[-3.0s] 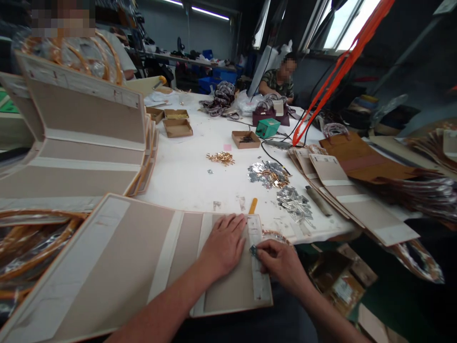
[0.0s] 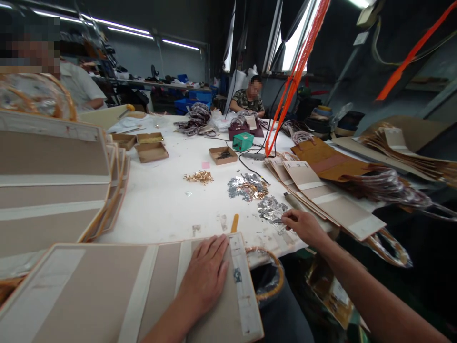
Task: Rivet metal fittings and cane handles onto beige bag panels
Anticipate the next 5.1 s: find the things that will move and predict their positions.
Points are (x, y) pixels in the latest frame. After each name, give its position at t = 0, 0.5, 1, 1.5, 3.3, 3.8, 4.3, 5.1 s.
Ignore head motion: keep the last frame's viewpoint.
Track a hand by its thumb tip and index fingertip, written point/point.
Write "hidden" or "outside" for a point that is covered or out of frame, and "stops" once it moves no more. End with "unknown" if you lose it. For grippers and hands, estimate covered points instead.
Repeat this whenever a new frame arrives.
metal hand tool: (298, 206) (298, 206) (298, 206) (298, 206) (298, 206) hidden hidden (244, 230)
small silver metal plate: (281, 220) (230, 244) (230, 246) (231, 246) hidden (232, 247) stops
left hand: (225, 263)/(228, 240) (226, 266)/(226, 241) (225, 267)/(225, 242) (225, 267)/(226, 242) (231, 257)/(229, 249) (228, 256)/(227, 252) (229, 249)/(231, 247) (225, 252)/(231, 246)
right hand: (281, 221)/(281, 223) (235, 242)/(233, 243) stops

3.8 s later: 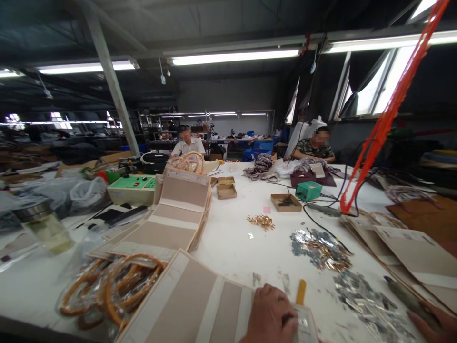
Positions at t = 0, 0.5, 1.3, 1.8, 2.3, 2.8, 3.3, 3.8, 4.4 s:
metal hand tool: hidden hidden (321, 296) (310, 297) (303, 292) (308, 303) (313, 309) (329, 333) (323, 336)
left hand: (295, 327)/(293, 320) (297, 315)/(300, 315) (292, 316)/(300, 313) (287, 312)/(298, 312) (288, 307)/(298, 315) (283, 313)/(294, 313) unknown

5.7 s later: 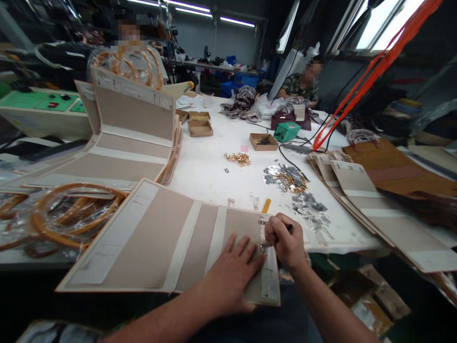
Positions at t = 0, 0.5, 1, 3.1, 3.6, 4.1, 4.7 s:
beige and tan bag panel with cane handles: (180, 246) (183, 243) (170, 218) (326, 302) (286, 267) (273, 270) (265, 276)
metal hand tool: (278, 234) (397, 323) (276, 273) (279, 200) (249, 209) (258, 201) (251, 238)
small silver metal plate: (264, 250) hidden hidden (234, 249) (228, 249) (229, 253) (234, 249)
small silver metal plate: (263, 222) (262, 213) hidden (207, 282) (214, 283) (217, 288) (225, 283)
left hand: (257, 310)/(264, 258) (248, 288)/(262, 257) (122, 201)/(128, 188) (213, 259)/(235, 238) (219, 260)/(225, 253) (223, 264)/(227, 259) (229, 257)/(232, 252)
right hand: (273, 218)/(275, 237) (386, 299)/(360, 320) (261, 268)/(246, 267) (274, 232)/(267, 213) (246, 230)/(243, 221) (244, 207)/(250, 209) (267, 212)/(264, 230)

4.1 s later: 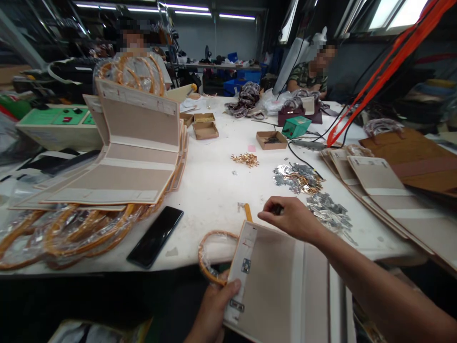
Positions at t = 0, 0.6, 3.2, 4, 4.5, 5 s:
beige and tan bag panel with cane handles: (300, 291) (287, 301) hidden (310, 279) stops
metal hand tool: (276, 210) (271, 254) hidden hidden (256, 241) (281, 233)
small silver metal plate: (236, 306) (244, 299) hidden hidden hidden hidden
left hand: (242, 281)/(245, 272) (247, 272)/(249, 264) unknown
right hand: (260, 217)/(267, 218) (288, 224)/(287, 244) unknown

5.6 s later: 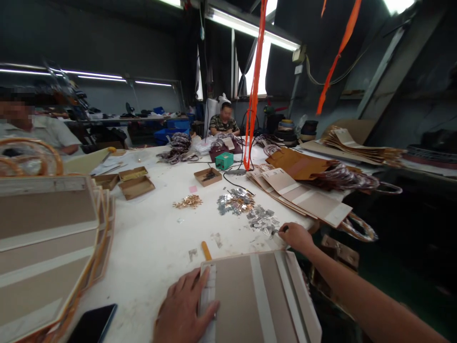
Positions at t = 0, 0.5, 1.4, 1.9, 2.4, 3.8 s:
beige and tan bag panel with cane handles: (256, 300) (256, 300) (256, 300) (250, 319) (242, 310) (217, 321)
metal hand tool: (285, 231) (292, 238) (219, 265) (220, 265) (224, 253) (205, 258)
small silver metal plate: (277, 232) (258, 243) (209, 273) (209, 271) (213, 274) (210, 275)
left hand: (212, 302)/(207, 271) (214, 308)/(209, 272) (210, 305)/(208, 274) (206, 276)/(206, 272) (209, 274)/(205, 276) (206, 280)/(202, 282)
right hand: (283, 234)/(281, 234) (286, 244)/(280, 242) (216, 274)/(214, 273) (217, 273)/(216, 272) (214, 257)/(220, 263) (191, 250)/(203, 268)

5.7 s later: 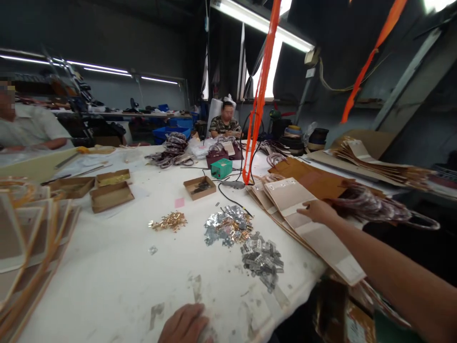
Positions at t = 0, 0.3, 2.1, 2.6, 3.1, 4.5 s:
beige and tan bag panel with cane handles: (314, 227) (310, 228) (268, 207) stops
beige and tan bag panel with cane handles: (14, 252) (14, 252) outside outside outside outside
right hand: (298, 209)/(304, 205) (286, 222)/(292, 220) unknown

